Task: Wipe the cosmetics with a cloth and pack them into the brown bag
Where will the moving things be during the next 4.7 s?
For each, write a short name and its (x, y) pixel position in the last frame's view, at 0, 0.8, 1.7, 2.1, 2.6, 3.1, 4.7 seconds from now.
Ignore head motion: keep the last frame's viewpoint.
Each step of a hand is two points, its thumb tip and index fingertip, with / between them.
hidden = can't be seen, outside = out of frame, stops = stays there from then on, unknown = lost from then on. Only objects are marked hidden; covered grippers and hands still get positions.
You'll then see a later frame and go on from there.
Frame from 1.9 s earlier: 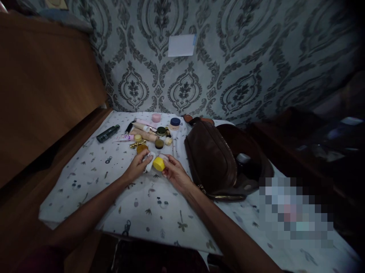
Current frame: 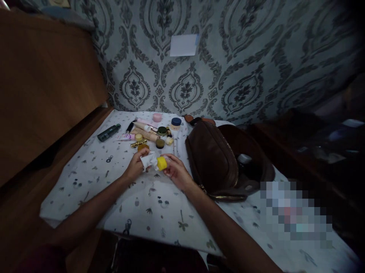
small jar with bright yellow lid: (163, 162) (162, 159) (280, 166) (272, 164) (246, 174) hidden hidden
brown leather bag: (226, 161) (226, 161) (226, 161) (236, 161) (234, 155) stops
left hand: (157, 158)/(152, 158) (158, 161)/(156, 155) (174, 165)/(181, 158) (229, 187)/(251, 184) (222, 185)/(244, 184) stops
right hand: (165, 160)/(163, 157) (166, 159)/(166, 158) (263, 179)/(260, 155) (263, 172)/(259, 155) (246, 177)/(239, 175) (231, 184)/(231, 179) (237, 173)/(233, 175)

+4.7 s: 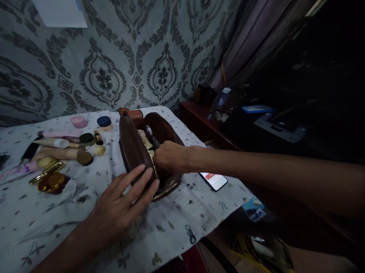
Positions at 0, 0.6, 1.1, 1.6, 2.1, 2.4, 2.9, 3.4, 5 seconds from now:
brown leather bag: (149, 153) (150, 153) (150, 154) (153, 153) (149, 158) (149, 158) (149, 158) (149, 158) (157, 153)
left hand: (138, 195)/(158, 183) (139, 194)/(159, 183) (137, 195)/(157, 184) (139, 197)/(158, 183) (92, 210)/(95, 189) (65, 216)/(71, 206) (43, 182)/(49, 186) (61, 206)/(67, 200) (148, 189)/(175, 184)
right hand: (162, 164)/(161, 167) (161, 171)/(161, 168) (161, 169)/(164, 172) (178, 192)/(168, 195) (161, 195)/(152, 191) (138, 228)/(123, 231) (66, 239)/(63, 220) (58, 260)/(58, 255) (47, 206)/(43, 187)

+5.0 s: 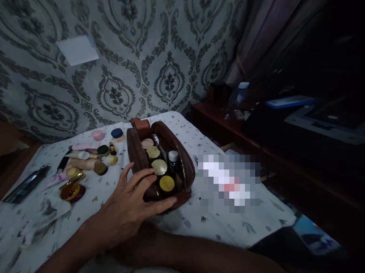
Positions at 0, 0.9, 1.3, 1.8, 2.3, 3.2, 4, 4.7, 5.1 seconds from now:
white wiping cloth: (44, 216) (44, 216) (34, 209) (22, 200) (36, 207) (67, 223) (64, 240) (65, 225) (73, 220)
small dark jar with gold lid: (100, 168) (100, 168) (100, 168) (100, 168) (102, 180) (107, 205) (108, 198) (110, 204) (112, 205)
left hand: (149, 202)/(175, 199) (120, 213)/(136, 204) (71, 218)/(80, 207) (29, 197)/(42, 187) (98, 176)/(105, 166) (90, 196)/(88, 202) (89, 194)/(98, 194) (97, 217)/(100, 207) (94, 209)/(105, 195)
right hand: (65, 212)/(63, 196) (106, 233)/(97, 223) (108, 243)/(101, 231) (103, 232)/(97, 231) (101, 220)/(95, 224) (96, 223)/(96, 201) (93, 216)/(100, 197) (90, 209)/(98, 216) (91, 209)/(97, 205)

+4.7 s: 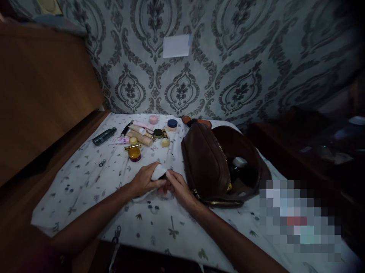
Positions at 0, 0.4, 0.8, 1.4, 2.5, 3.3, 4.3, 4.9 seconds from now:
white wiping cloth: (158, 173) (159, 172) (150, 183) (163, 172) (162, 170) (164, 171) (152, 179) (150, 171)
left hand: (166, 180)/(162, 175) (162, 174)/(166, 167) (159, 168)/(159, 173) (165, 177)/(166, 166) (164, 180)/(166, 163) (163, 176)/(167, 167) (165, 180)/(165, 175) (155, 161)/(149, 165)
right hand: (165, 171)/(162, 180) (166, 172)/(162, 172) (164, 174)/(159, 170) (166, 171)/(167, 171) (165, 173)/(164, 168) (167, 171)/(167, 170) (164, 174)/(168, 167) (161, 179)/(165, 169)

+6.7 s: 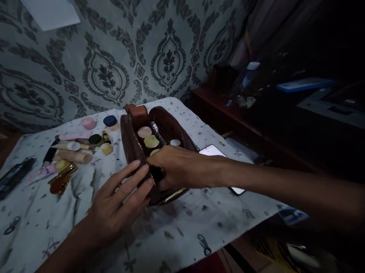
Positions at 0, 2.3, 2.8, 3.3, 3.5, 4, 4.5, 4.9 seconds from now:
white wiping cloth: (79, 193) (79, 193) (79, 193) (79, 193) (79, 193) (80, 176) (81, 162) (104, 142)
small cream jar with pale gold lid: (107, 149) (107, 149) (107, 149) (107, 149) (107, 149) (107, 149) (107, 149) (109, 158)
left hand: (143, 193)/(152, 183) (141, 195)/(156, 181) (141, 194)/(153, 184) (140, 197)/(154, 184) (130, 202)/(143, 189) (91, 200)/(93, 186) (83, 166)/(89, 165) (106, 154)/(113, 148)

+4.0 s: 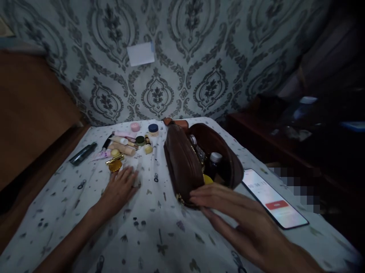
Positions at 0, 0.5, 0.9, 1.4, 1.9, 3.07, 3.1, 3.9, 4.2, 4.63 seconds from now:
white wiping cloth: (135, 163) (136, 153) (150, 142) (142, 176) (134, 181) (134, 193) (134, 194) (130, 197) (129, 198) (146, 197)
small cream jar with pale gold lid: (148, 149) (148, 149) (148, 157) (149, 167) (150, 179) (150, 182) (150, 182) (141, 190) (137, 190) (167, 167)
left hand: (136, 184)/(138, 174) (138, 156)/(140, 157) (150, 152)/(155, 149) (144, 169)/(144, 165) (140, 171)/(139, 171) (141, 171)/(144, 170) (142, 171)/(144, 170) unknown
right hand: (207, 210)/(190, 201) (140, 188)/(135, 188) (143, 189)/(138, 192) (147, 181)/(149, 169) (141, 187)/(144, 177) (143, 189)/(142, 178) (143, 189)/(142, 179) (132, 198)/(137, 186) (131, 204)/(134, 187) (171, 183)/(175, 160)

